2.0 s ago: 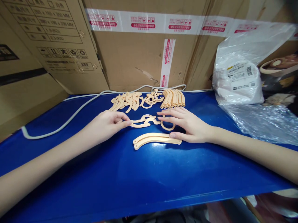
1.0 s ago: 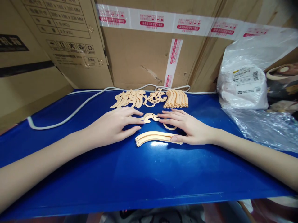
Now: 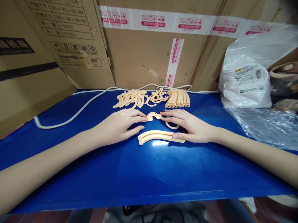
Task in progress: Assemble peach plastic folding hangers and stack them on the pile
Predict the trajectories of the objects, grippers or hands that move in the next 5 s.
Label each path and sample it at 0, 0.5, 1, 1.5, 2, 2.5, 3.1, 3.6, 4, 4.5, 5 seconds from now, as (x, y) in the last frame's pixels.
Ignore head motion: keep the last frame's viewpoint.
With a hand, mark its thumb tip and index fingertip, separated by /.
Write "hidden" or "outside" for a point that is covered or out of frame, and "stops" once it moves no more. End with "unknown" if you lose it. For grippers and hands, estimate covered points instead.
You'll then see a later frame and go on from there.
peach plastic hanger hook: (168, 125) (168, 122) (171, 125) (169, 123) (180, 105) (176, 108) (179, 108) (176, 108) (177, 109) (173, 114) (173, 108)
long curved peach hanger arm: (161, 137) (161, 137) (161, 137) (161, 137) (165, 138) (168, 141) (149, 125) (134, 124) (132, 126) (141, 128) (148, 125)
left hand: (144, 127)/(149, 122) (145, 127)/(149, 120) (143, 119)/(145, 115) (149, 137)/(143, 134) (150, 138)/(146, 138) (151, 135)/(146, 136) (143, 107)/(142, 105) (140, 100)/(141, 112) (148, 125)/(140, 131) (151, 130)/(145, 132) (154, 127)/(155, 127)
right hand: (170, 139)/(160, 121) (176, 115)/(167, 115) (176, 117)/(168, 118) (176, 117)/(175, 118) (175, 116)/(176, 119) (173, 115)/(176, 120) (174, 116)/(174, 119) (170, 115)/(168, 119) (169, 119)/(168, 117) (170, 120)/(166, 120) (173, 115)/(169, 107)

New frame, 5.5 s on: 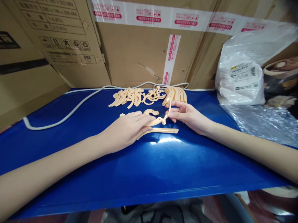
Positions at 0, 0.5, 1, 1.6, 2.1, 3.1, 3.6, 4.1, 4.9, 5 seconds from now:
long curved peach hanger arm: (145, 123) (145, 123) (145, 124) (143, 124) (141, 124) (138, 124) (138, 123) (139, 123) (136, 123) (134, 124)
right hand: (168, 115)/(167, 108) (167, 114)/(167, 109) (166, 115)/(167, 110) (166, 118)/(167, 110) (165, 118)/(166, 110) (162, 116)/(157, 108) (164, 116)/(159, 101) (164, 116)/(159, 99) (164, 119)/(159, 103) (163, 122)/(158, 102)

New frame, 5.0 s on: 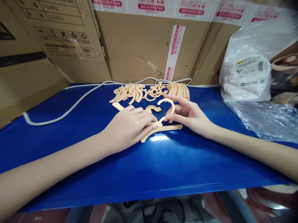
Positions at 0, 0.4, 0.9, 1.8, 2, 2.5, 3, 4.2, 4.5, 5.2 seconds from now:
peach plastic hanger hook: (172, 107) (150, 97) (147, 98) (155, 107) (155, 106) (153, 105) (156, 107) (156, 107) (158, 106) (160, 106)
long curved peach hanger arm: (137, 120) (133, 130) (131, 130) (130, 138) (130, 138) (129, 137) (130, 142) (131, 138) (133, 136) (135, 134)
long curved peach hanger arm: (161, 128) (161, 129) (167, 120) (169, 124) (169, 125) (169, 127) (171, 129) stops
left hand: (156, 125)/(155, 123) (153, 120)/(147, 118) (150, 114)/(148, 114) (156, 122)/(155, 121) (154, 122)/(154, 121) (154, 121)/(150, 121) (159, 126)/(158, 131) (155, 124)/(159, 128) (154, 123)/(159, 131) (157, 123)/(158, 133)
right hand: (167, 117)/(162, 96) (162, 131)/(158, 129) (169, 120)/(165, 123) (164, 127)/(166, 125) (163, 128)/(166, 126) (162, 131)/(168, 130) (163, 136)/(170, 131) (162, 134)/(173, 132) (162, 133)/(176, 133) (162, 133)/(175, 134)

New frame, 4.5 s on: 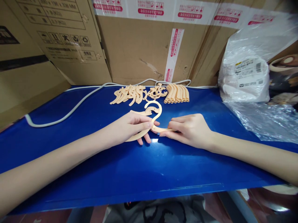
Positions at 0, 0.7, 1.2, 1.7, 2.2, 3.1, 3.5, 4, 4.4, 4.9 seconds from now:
peach plastic hanger hook: (158, 108) (160, 108) (161, 107) (162, 107) (164, 109) (153, 103) (156, 107) (170, 104) (174, 108) (173, 111)
long curved peach hanger arm: (134, 137) (136, 136) (133, 134) (134, 134) (129, 131) (128, 125) (130, 124) (163, 125) (174, 122) (173, 122)
long curved peach hanger arm: (171, 130) (172, 130) (173, 129) (174, 129) (174, 128) (159, 103) (165, 110) (173, 99) (174, 103) (173, 107)
left hand: (154, 124)/(160, 132) (158, 124)/(159, 134) (156, 122)/(154, 135) (158, 122)/(154, 136) (159, 132)/(151, 136) (154, 124)/(151, 119) (157, 132)/(155, 125) (152, 124)/(148, 123) (154, 127)/(157, 110) (150, 123)/(150, 113)
right hand: (162, 134)/(176, 134) (162, 134)/(175, 135) (163, 133)/(178, 134) (164, 131)/(179, 135) (164, 132)/(178, 134) (168, 129)/(161, 119) (166, 132)/(158, 120) (178, 112)/(174, 110) (181, 108)/(176, 109) (177, 109)/(174, 113)

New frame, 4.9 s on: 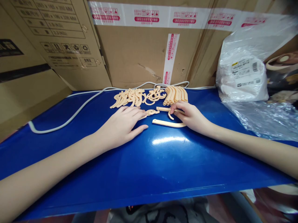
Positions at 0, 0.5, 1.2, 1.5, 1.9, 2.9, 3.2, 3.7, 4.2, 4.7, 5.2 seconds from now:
long curved peach hanger arm: (170, 110) (169, 111) (173, 107) (171, 108) (174, 105) (173, 106) (172, 108) (171, 109) (171, 108) (170, 107) (168, 106)
small notched peach hanger extension: (148, 112) (146, 113) (143, 116) (144, 115) (147, 123) (149, 130) (150, 131) (150, 131) (150, 131) (150, 132) hidden
left hand: (148, 127)/(149, 116) (145, 123)/(147, 117) (140, 116)/(143, 116) (142, 115)/(144, 113) (150, 126)/(144, 132) (157, 133)/(145, 130) (155, 132)/(143, 133) (156, 132)/(145, 131) (155, 132)/(145, 133) stops
right hand: (175, 112)/(172, 115) (164, 129)/(162, 120) (166, 134)/(163, 129) (166, 132)/(164, 126) (165, 131)/(165, 127) (166, 132)/(164, 127) (165, 133)/(161, 128) stops

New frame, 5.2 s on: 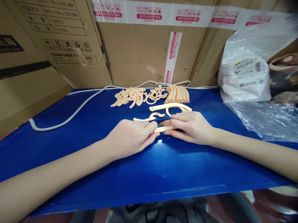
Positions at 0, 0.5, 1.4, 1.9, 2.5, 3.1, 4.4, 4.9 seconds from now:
peach plastic hanger hook: (168, 111) (166, 116) (165, 111) (165, 112) (163, 110) (163, 109) (164, 106) hidden
long curved peach hanger arm: (170, 128) (167, 124) (168, 126) (167, 126) (167, 135) (168, 138) (166, 136) (165, 139)
long curved peach hanger arm: (171, 105) (167, 109) (166, 105) (165, 106) (165, 104) (167, 104) (170, 103) (167, 118)
small notched peach hanger extension: hidden hidden hidden hidden (154, 115) (164, 127) hidden hidden
left hand: (157, 132)/(148, 134) (153, 128)/(147, 129) (154, 132)/(153, 128) (152, 130)/(153, 127) (151, 137)/(155, 137) (154, 139)/(155, 140) (157, 143)/(157, 141) (156, 141)/(161, 136)
right hand: (167, 133)/(163, 127) (172, 115)/(171, 116) (172, 114)/(168, 113) (171, 114)/(168, 114) (173, 112)/(168, 115) (173, 111)/(168, 115) (173, 112)/(168, 113) (171, 125)/(162, 126)

